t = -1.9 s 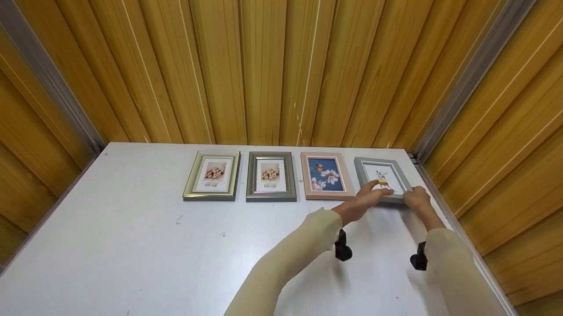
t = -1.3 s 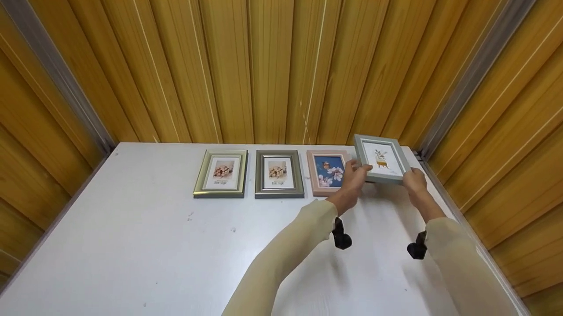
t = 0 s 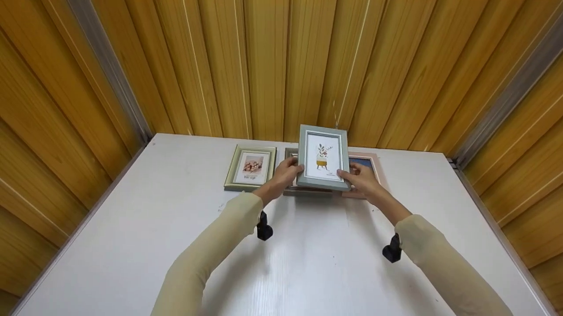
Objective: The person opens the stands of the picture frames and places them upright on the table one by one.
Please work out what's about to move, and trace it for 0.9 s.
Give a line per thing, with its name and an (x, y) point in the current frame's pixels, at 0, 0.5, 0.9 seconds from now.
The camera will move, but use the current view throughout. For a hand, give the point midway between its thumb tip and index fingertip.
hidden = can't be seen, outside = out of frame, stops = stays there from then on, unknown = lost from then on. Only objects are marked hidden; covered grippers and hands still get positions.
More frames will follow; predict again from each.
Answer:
gray-blue picture frame with plant drawing: (323, 157) (324, 158) (328, 145)

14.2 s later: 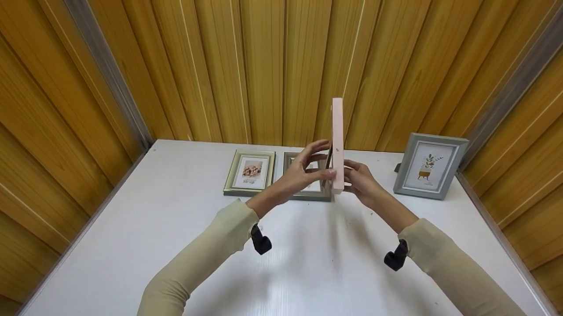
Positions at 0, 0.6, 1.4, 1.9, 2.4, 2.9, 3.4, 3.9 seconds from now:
pink picture frame with blue flower picture: (338, 145) (339, 148) (344, 152) (348, 150) (338, 152) (330, 151) (332, 149) (345, 151)
left hand: (337, 159) (335, 170) (325, 165) (329, 161) (328, 159) (310, 152) (310, 153) (325, 155)

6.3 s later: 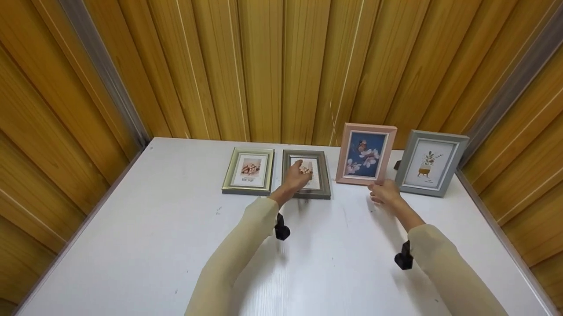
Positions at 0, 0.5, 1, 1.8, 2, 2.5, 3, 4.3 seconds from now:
dark silver-gray picture frame with bouquet picture: (305, 173) (305, 174) (305, 173) (306, 174) (306, 175) (307, 170) (306, 164) (315, 154)
left hand: (311, 170) (296, 181) (300, 184) (300, 183) (298, 182) (290, 174) (283, 172) (298, 165)
right hand: (377, 188) (337, 188) (328, 192) (330, 193) (330, 192) (333, 189) (335, 182) (342, 173)

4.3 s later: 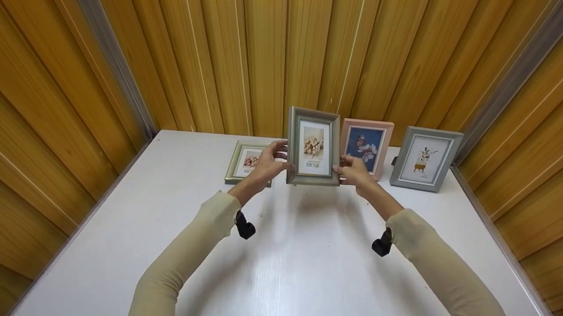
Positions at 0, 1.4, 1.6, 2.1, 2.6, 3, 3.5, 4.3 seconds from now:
dark silver-gray picture frame with bouquet picture: (314, 147) (324, 150) (320, 150) (326, 153) (330, 156) (326, 158) (321, 157) (313, 151)
left hand: (298, 157) (325, 168) (321, 168) (309, 164) (313, 165) (316, 164) (312, 160) (292, 154)
right hand: (340, 166) (327, 176) (328, 175) (329, 174) (328, 178) (332, 174) (341, 167) (340, 164)

